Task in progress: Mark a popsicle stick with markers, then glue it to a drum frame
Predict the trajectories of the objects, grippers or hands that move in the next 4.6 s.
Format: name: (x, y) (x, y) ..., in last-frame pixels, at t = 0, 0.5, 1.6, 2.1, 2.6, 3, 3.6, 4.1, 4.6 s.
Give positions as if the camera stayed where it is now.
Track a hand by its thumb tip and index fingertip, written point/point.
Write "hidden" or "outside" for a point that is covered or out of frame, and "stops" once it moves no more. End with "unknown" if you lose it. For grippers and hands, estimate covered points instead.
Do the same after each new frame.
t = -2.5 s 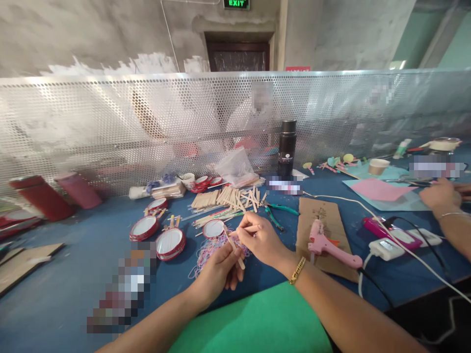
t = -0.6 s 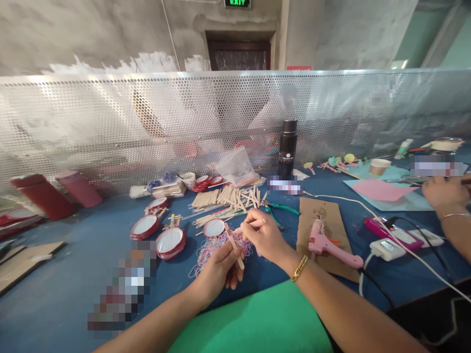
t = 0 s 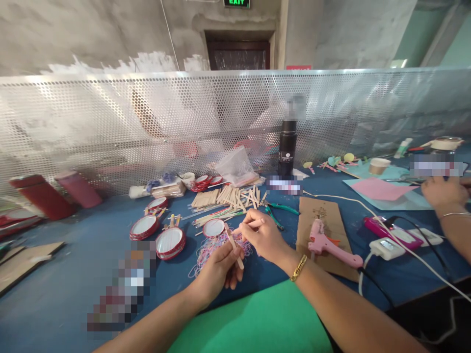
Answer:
wooden popsicle stick: (234, 246) (235, 247) (234, 246) (234, 245) (233, 242) (232, 242) (216, 228) (213, 226) (205, 224)
pink marker: (248, 227) (249, 225) (249, 223) (263, 205) (267, 207) (259, 220) (247, 224) (242, 230) (235, 228)
left hand: (245, 245)/(243, 258) (244, 245)/(243, 259) (245, 246)/(243, 260) (245, 244)/(243, 258) (244, 243)/(241, 259) (241, 242)/(241, 257) (231, 234)/(229, 242) (230, 230)/(228, 237) (221, 225)/(219, 231)
right hand: (243, 225)/(247, 232) (243, 223)/(249, 231) (241, 221)/(247, 229) (255, 203)/(254, 206) (266, 215)/(270, 216) (260, 222)/(264, 229) (243, 222)/(245, 222) (235, 231)/(242, 236) (242, 229)/(242, 237)

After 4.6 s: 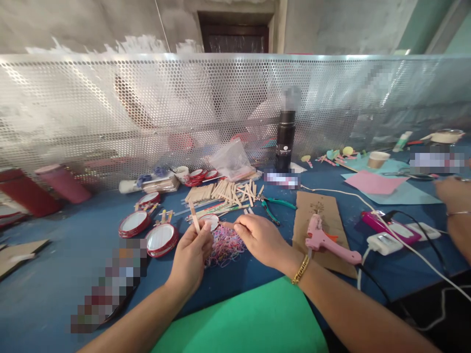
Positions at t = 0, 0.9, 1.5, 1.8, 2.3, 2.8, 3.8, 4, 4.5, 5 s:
wooden popsicle stick: (196, 222) (196, 221) (207, 222) (209, 223) stops
pink marker: (229, 225) (227, 228) (264, 213) hidden hidden hidden hidden hidden hidden hidden
pink marker: (258, 224) (258, 224) (258, 224) (258, 224) (254, 218) (261, 214) (259, 212) hidden hidden hidden
white marker: (251, 225) (251, 225) (251, 225) (251, 225) (251, 225) (251, 225) (251, 221) (253, 220) (253, 220) (245, 216)
left hand: (213, 222)/(211, 228) (215, 224)/(213, 230) (219, 228)/(224, 227) (221, 229)/(225, 230) (223, 230)/(229, 232) (223, 230)/(229, 234) (225, 231)/(230, 235) (225, 230)/(231, 235) (224, 231)/(231, 236) (222, 230)/(229, 233)
right hand: (236, 225)/(236, 234) (231, 233)/(232, 236) (263, 213)/(269, 212) (264, 214)/(265, 219) (262, 225)/(262, 228) (264, 224)/(264, 226) (257, 228)/(260, 230) (261, 227)/(259, 223) (257, 226)/(259, 224) (252, 225)/(257, 230)

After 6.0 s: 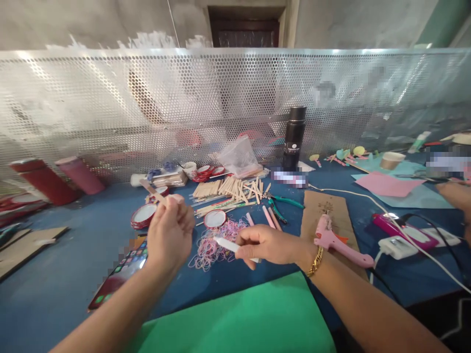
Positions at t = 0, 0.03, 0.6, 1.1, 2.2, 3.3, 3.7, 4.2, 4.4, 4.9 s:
wooden popsicle stick: (155, 192) (160, 195) (204, 213) (219, 219) (223, 223) (235, 237) stops
white marker: (235, 248) (234, 245) (252, 216) (249, 221) (265, 209) (254, 229) stops
left hand: (188, 195)/(184, 212) (187, 194)/(184, 211) (221, 217)/(224, 219) (236, 226)/(240, 227) (231, 225)/(240, 237) (249, 239)/(243, 256) stops
right hand: (232, 258)/(241, 259) (232, 256)/(239, 257) (237, 231)/(245, 232) (235, 230)/(243, 237) (266, 200)/(255, 197) (245, 226)/(246, 234) stops

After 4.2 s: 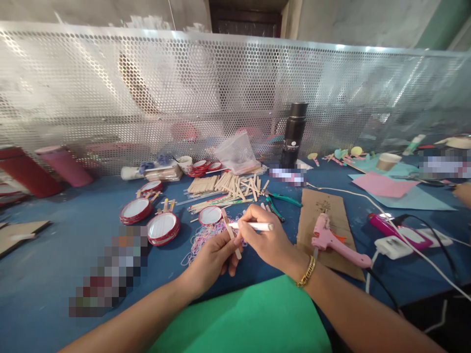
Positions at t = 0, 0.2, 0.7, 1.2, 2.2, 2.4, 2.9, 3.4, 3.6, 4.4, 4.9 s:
right hand: (241, 223)/(242, 230) (241, 223)/(243, 230) (240, 223)/(242, 231) (240, 223)/(242, 231) (242, 222)/(244, 230) (242, 222)/(244, 230) (242, 221)/(244, 230) (242, 222)/(244, 231) (242, 223)/(244, 231) (243, 219)/(240, 218) (242, 221)/(245, 228)

